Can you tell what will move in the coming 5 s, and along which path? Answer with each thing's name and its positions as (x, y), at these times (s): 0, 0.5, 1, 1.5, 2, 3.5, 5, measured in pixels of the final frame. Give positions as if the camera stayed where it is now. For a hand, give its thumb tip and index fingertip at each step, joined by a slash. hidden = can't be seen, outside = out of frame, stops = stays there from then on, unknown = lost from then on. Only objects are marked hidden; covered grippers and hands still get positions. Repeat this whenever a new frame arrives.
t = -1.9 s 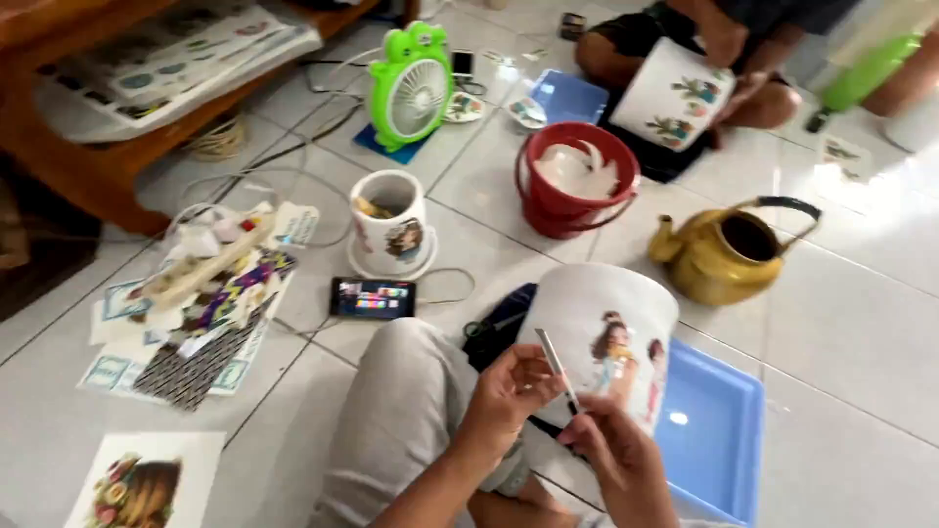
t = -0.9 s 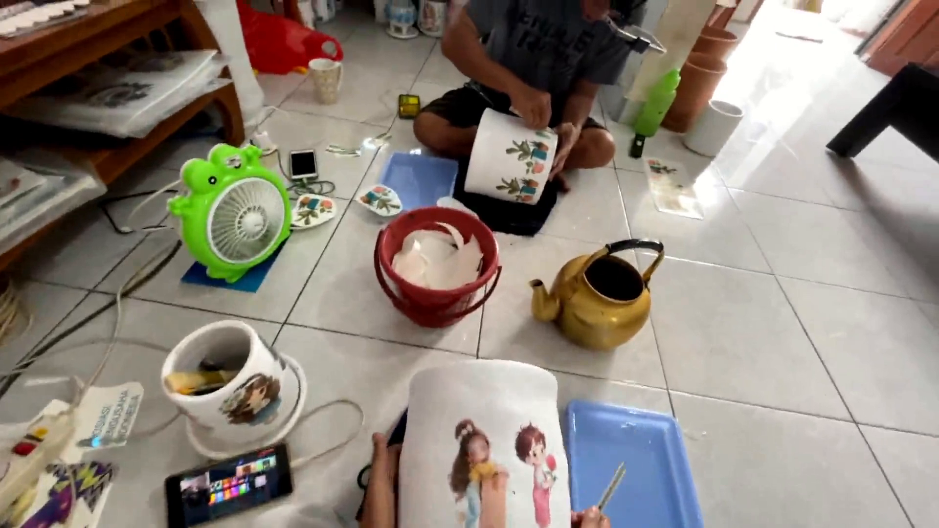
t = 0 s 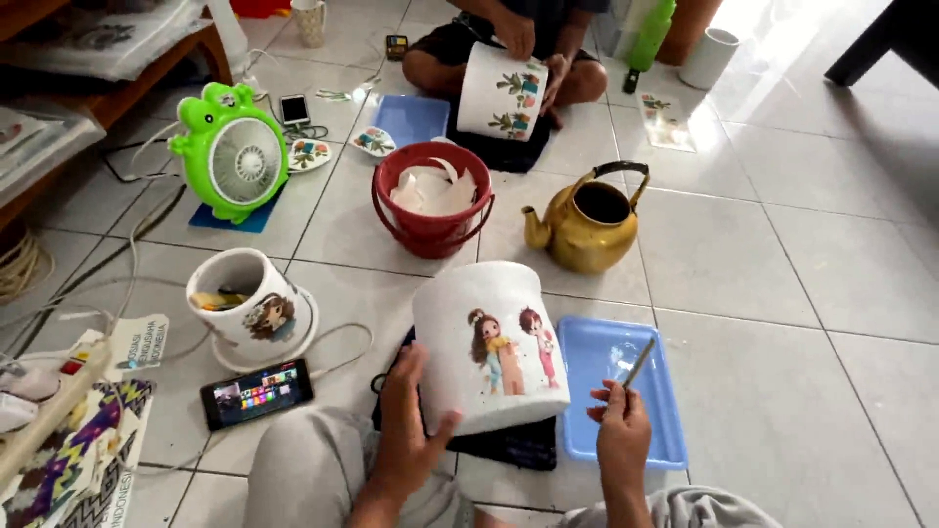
white pot with two cartoon children: (489, 348) (499, 350) (499, 329) (493, 315) (494, 313) (486, 344) (471, 335)
silver and black craft knife: (634, 373) (651, 383) (626, 415) (581, 414) (591, 399) (620, 408) (554, 417)
left hand: (456, 410)/(422, 351) (506, 419)/(494, 365) (502, 407)/(488, 354) (495, 394)/(522, 366) (509, 394)/(527, 358) (507, 424)/(538, 347) (478, 407)/(473, 362)
right hand: (620, 387)/(602, 385) (648, 402)/(636, 384) (618, 404)/(610, 394) (577, 394)/(564, 385) (572, 385)/(575, 375) (610, 391)/(603, 382) (543, 409)/(555, 388)

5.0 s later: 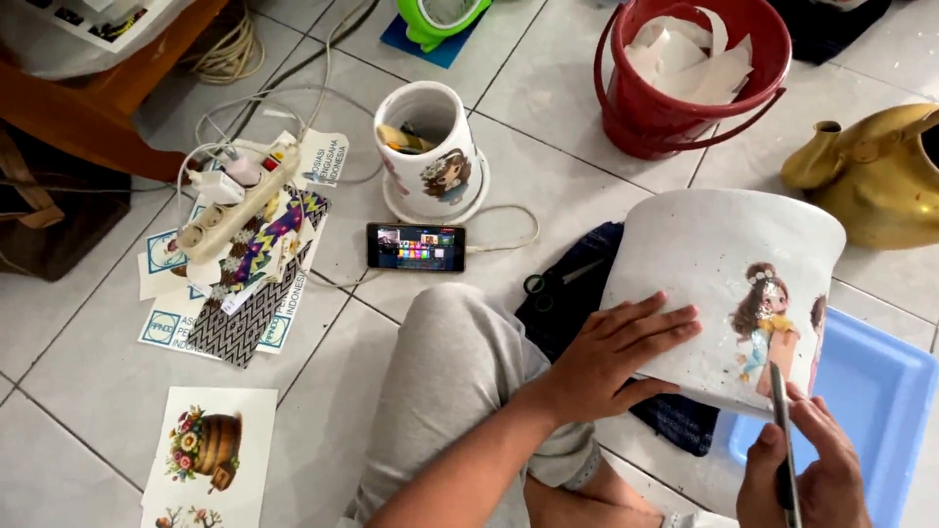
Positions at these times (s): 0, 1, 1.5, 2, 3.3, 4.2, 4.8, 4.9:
white pot with two cartoon children: (719, 298) (748, 301) (741, 297) (740, 296) (732, 308) (736, 300) stops
silver and black craft knife: (785, 444) (815, 455) (821, 446) (807, 456) (789, 464) (783, 454) (781, 469) (780, 470)
left hand: (676, 383)/(695, 328) (706, 397)/(762, 347) (712, 400)/(778, 349) (706, 392)/(778, 349) (716, 400)/(780, 364) (709, 385)/(773, 353) stops
right hand: (772, 427)/(802, 409) (803, 427)/(817, 410) (808, 419)/(819, 402) (791, 423)/(795, 412) (776, 439)/(791, 422) (770, 432)/(785, 412) (764, 443)/(779, 422) (763, 444)/(778, 427)

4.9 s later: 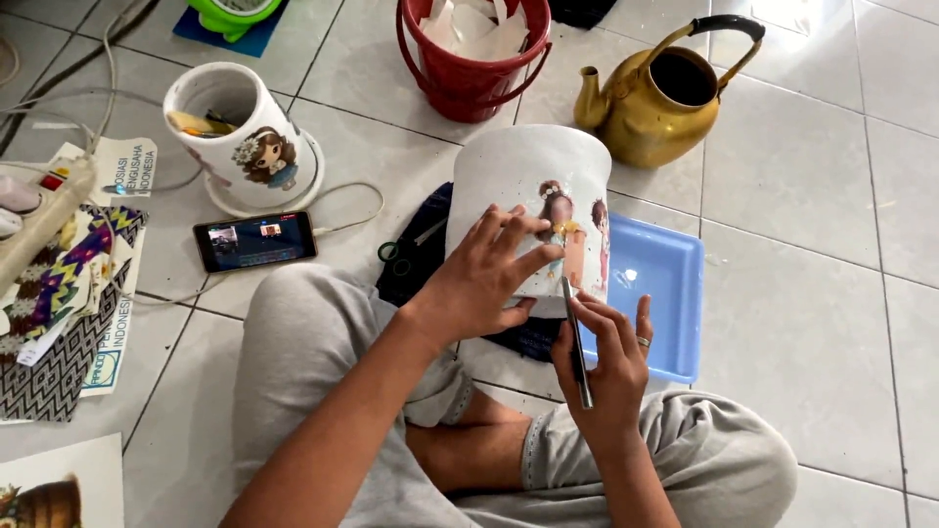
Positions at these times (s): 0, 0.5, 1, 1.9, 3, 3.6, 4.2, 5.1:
silver and black craft knife: (578, 343) (576, 350) (575, 350) (625, 322) (619, 317) (622, 309) (622, 302) (632, 299)
left hand: (529, 295)/(558, 252) (528, 297)/(556, 254) (520, 297)/(543, 255) (535, 295)/(542, 280) (529, 287)/(539, 274) (528, 293)/(538, 276) (526, 292)/(540, 272) (528, 289)/(540, 269)
right hand: (565, 328)/(569, 309) (567, 334)/(566, 316) (564, 336)/(566, 321) (606, 308)/(599, 313) (597, 303)/(594, 309) (596, 301)/(592, 302) (600, 297)/(596, 298) (615, 295)/(609, 298)

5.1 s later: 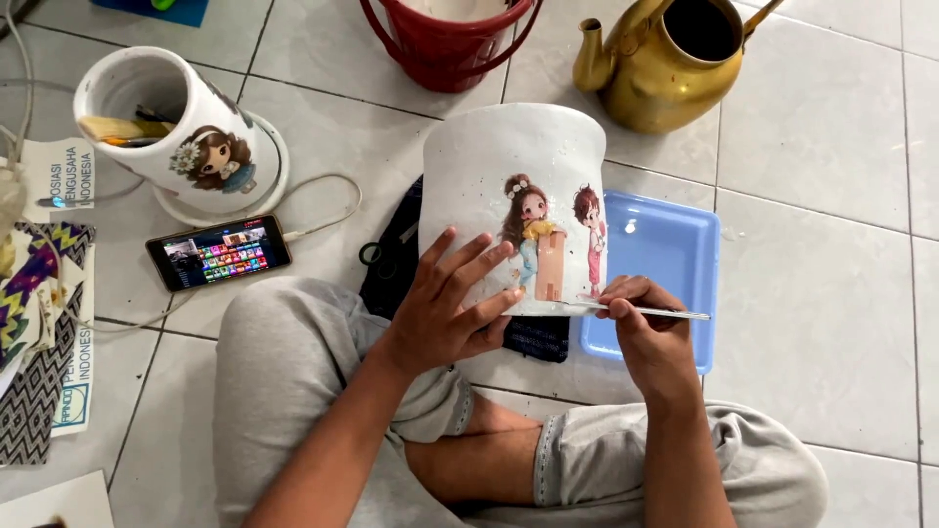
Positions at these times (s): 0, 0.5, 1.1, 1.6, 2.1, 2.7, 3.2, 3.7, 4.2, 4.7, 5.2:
white pot with two cartoon children: (514, 208) (509, 213) (518, 238) (525, 237) (522, 237) (524, 235) (526, 234) (524, 234) (516, 230) (507, 222) (509, 217)
silver and black craft knife: (634, 309) (634, 313) (661, 358) (628, 359) (621, 361) (615, 363) (583, 383) (576, 387) (568, 380) (653, 308) (632, 306)
left hand: (512, 311)/(524, 291) (510, 312)/(522, 289) (535, 333)/(553, 308) (543, 331)/(561, 291) (541, 330)/(557, 290) (539, 331)/(557, 290) (540, 329)/(560, 294) (542, 328)/(561, 295) (523, 325)/(543, 287) (512, 319)/(521, 295) (513, 317)/(525, 292)
right hand: (614, 306)/(607, 307) (617, 311)/(607, 311) (639, 343)/(633, 320) (612, 341)/(613, 318) (602, 338)/(604, 317) (598, 341)/(601, 322) (571, 357)/(579, 341) (566, 364)/(574, 347) (550, 359)/(560, 334) (617, 289)/(618, 289) (593, 292)/(601, 303)

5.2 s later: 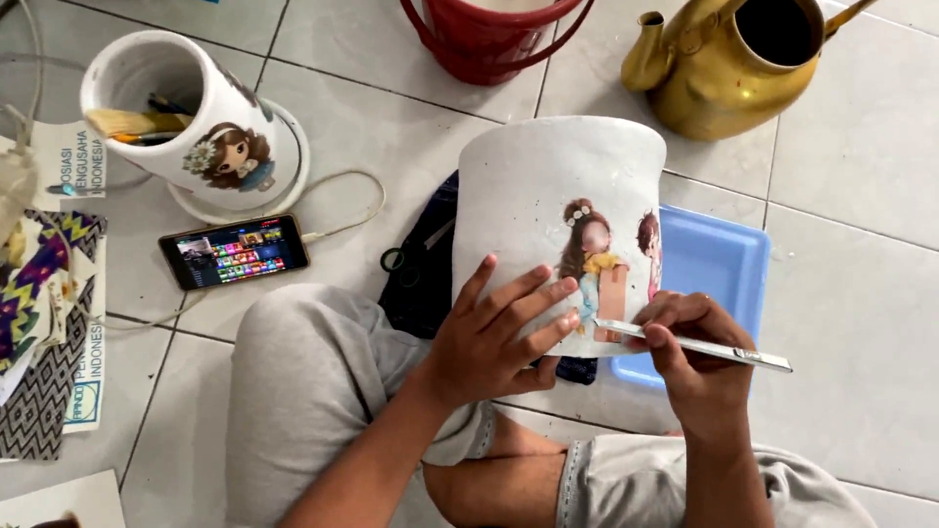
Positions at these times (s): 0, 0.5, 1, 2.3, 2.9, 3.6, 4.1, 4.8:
silver and black craft knife: (694, 345) (688, 346) (687, 341) (621, 415) (617, 412) (630, 416) (637, 413) (610, 423)
right hand: (649, 325)/(656, 336) (635, 327)/(640, 339) (636, 322)/(641, 335) (608, 396)/(615, 375) (604, 395)/(609, 372) (616, 393)/(618, 375) (620, 395)/(620, 375) (597, 404)/(599, 384)

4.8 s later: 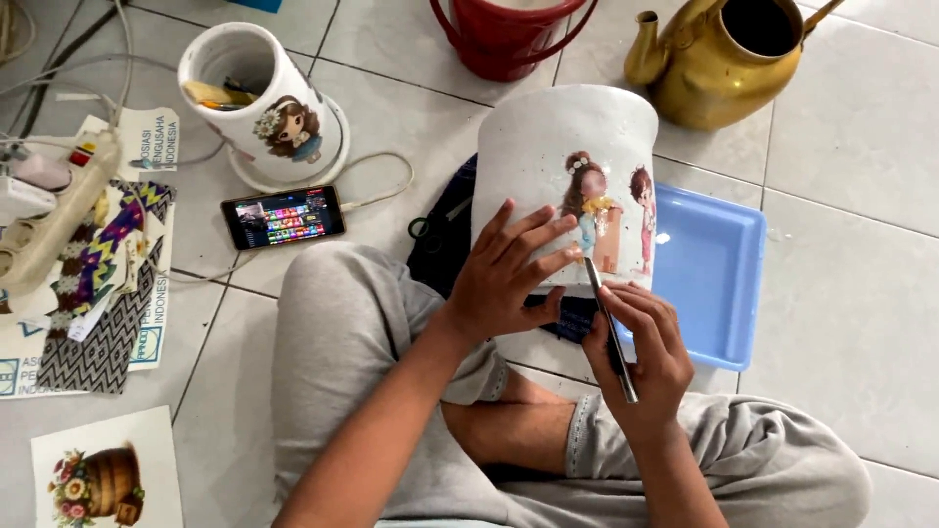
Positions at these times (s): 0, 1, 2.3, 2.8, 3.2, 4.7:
white pot with two cartoon children: (565, 191) (565, 194) (563, 195) (562, 195) (562, 198) (568, 213)
silver and black craft knife: (610, 330) (628, 330) (652, 321) (625, 340) (621, 349) (729, 326)
right hand: (599, 317)/(601, 296) (607, 314)/(611, 296) (627, 305)/(621, 295) (606, 322)/(605, 309) (602, 330)/(602, 317) (729, 313)/(730, 299)

